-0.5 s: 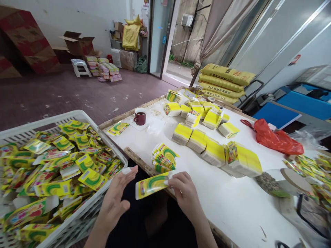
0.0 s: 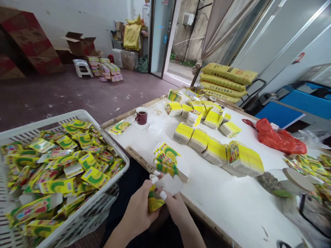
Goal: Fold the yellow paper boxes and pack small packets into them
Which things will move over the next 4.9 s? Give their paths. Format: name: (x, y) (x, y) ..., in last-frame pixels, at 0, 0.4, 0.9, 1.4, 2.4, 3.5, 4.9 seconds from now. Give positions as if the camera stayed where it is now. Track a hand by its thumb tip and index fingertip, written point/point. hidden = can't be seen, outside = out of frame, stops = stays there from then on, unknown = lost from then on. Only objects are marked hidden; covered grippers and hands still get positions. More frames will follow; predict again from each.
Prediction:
yellow paper box: (158, 194) (154, 189) (154, 190) (96, 171) hidden hidden hidden
yellow paper box: (168, 155) (168, 155) (168, 155) (170, 155) (141, 184) (161, 196) (151, 198)
left hand: (155, 204)/(156, 183) (153, 199)/(153, 177) (156, 204)/(154, 182) (110, 180)/(116, 170) (134, 188)/(148, 175) (165, 211)/(159, 184) (155, 211)/(153, 190)
right hand: (159, 187)/(157, 173) (156, 195)/(152, 176) (163, 194)/(157, 190) (175, 167)/(177, 162) (151, 196)/(156, 190) (163, 189)/(170, 171) (154, 206)/(152, 190)

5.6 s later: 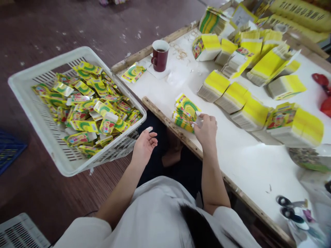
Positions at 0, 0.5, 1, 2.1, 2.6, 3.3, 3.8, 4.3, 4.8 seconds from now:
yellow paper box: (188, 108) (181, 115) (156, 137) (177, 148) (174, 143) (97, 125) (82, 139) stops
yellow paper box: hidden hidden (188, 107) (188, 107) (188, 107) (188, 107) (190, 108) (154, 137) (170, 141)
left hand: (150, 129)/(152, 129) (159, 135)/(160, 130) (144, 135)/(158, 129) (178, 155)/(178, 143) (169, 151)/(170, 135) (128, 136)/(139, 127) (162, 136)/(160, 128) (142, 133)/(157, 132) (141, 131)/(159, 126)
right hand: (193, 122)/(199, 117) (187, 130)/(192, 125) (161, 153)/(167, 146) (176, 143)/(178, 129) (183, 145)/(179, 133) (195, 123)/(200, 117) (192, 121)/(199, 117) (159, 155)/(166, 138) (190, 144)/(184, 141)

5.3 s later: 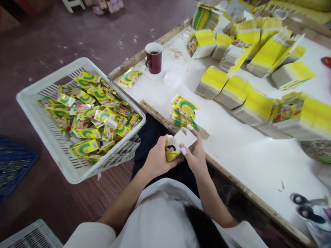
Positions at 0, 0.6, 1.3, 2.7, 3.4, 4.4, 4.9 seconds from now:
yellow paper box: (175, 147) (171, 147) (172, 146) (91, 123) stops
yellow paper box: (185, 106) (185, 106) (185, 106) (150, 143) (171, 155) (169, 146) (135, 132)
left hand: (181, 159)/(172, 139) (175, 156)/(168, 135) (174, 156)/(172, 140) (144, 146)/(160, 134) (179, 169)/(173, 140) (169, 155)/(166, 140) (136, 139)/(140, 132)
right hand: (180, 144)/(189, 126) (178, 148)/(172, 133) (176, 154)/(171, 144) (161, 157)/(164, 146) (181, 153)/(183, 143) (177, 152)/(169, 142) (181, 138)/(191, 119)

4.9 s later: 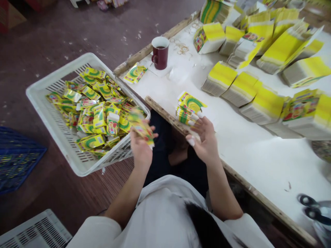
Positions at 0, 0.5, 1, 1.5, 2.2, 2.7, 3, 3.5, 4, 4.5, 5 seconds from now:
yellow paper box: (142, 127) (127, 127) stops
yellow paper box: (191, 103) (193, 104) (157, 139) (163, 135) (164, 137) (160, 144) (168, 148) (177, 147) (174, 145) (177, 144) (172, 141)
left hand: (143, 134)/(145, 127) (159, 130)/(161, 130) (148, 138)/(165, 134) (155, 139)/(160, 130) (158, 133)/(160, 133) (138, 137)/(151, 124) (173, 166)/(173, 138) (178, 156)/(172, 137) (177, 155)/(171, 138) (177, 155)/(176, 138) (170, 149)/(169, 135)
right hand: (187, 134)/(197, 116) (197, 116)/(201, 112) (168, 155)/(172, 147) (173, 144)/(174, 139) (174, 144)/(173, 144) (180, 144)/(172, 144) (177, 147)/(168, 146) (185, 141)/(181, 129) (184, 141)/(175, 137) (173, 142)/(172, 130) (179, 144)/(175, 129)

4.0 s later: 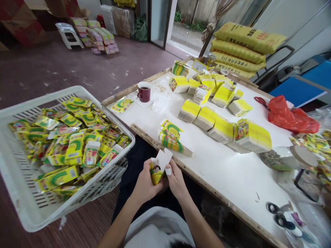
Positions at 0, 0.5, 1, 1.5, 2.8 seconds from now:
left hand: (162, 180)/(156, 162) (163, 180)/(161, 162) (156, 175)/(154, 159) (159, 179)/(155, 163) (104, 148)/(99, 139)
right hand: (167, 164)/(160, 161) (158, 166)/(157, 154) (164, 167)/(159, 153) (162, 175)/(157, 166) (178, 142)/(182, 139)

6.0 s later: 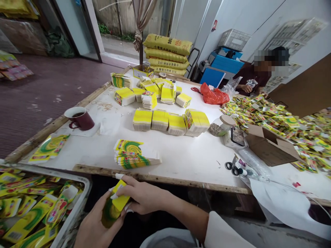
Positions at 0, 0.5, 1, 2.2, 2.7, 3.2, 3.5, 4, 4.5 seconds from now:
yellow paper box: (129, 147) (129, 147) (128, 148) (82, 216) (96, 203) (114, 207) (122, 202) (122, 203) (118, 196)
left hand: (121, 208)/(114, 191) (120, 209)/(110, 194) (68, 214)/(81, 206) unknown
right hand: (124, 210)/(116, 199) (120, 215)/(113, 187) (139, 155)/(139, 150) (116, 210)/(115, 193) (116, 206)/(114, 197) (122, 201)/(114, 202) (111, 201)/(113, 178) (112, 206)/(104, 192) (122, 197)/(111, 179)

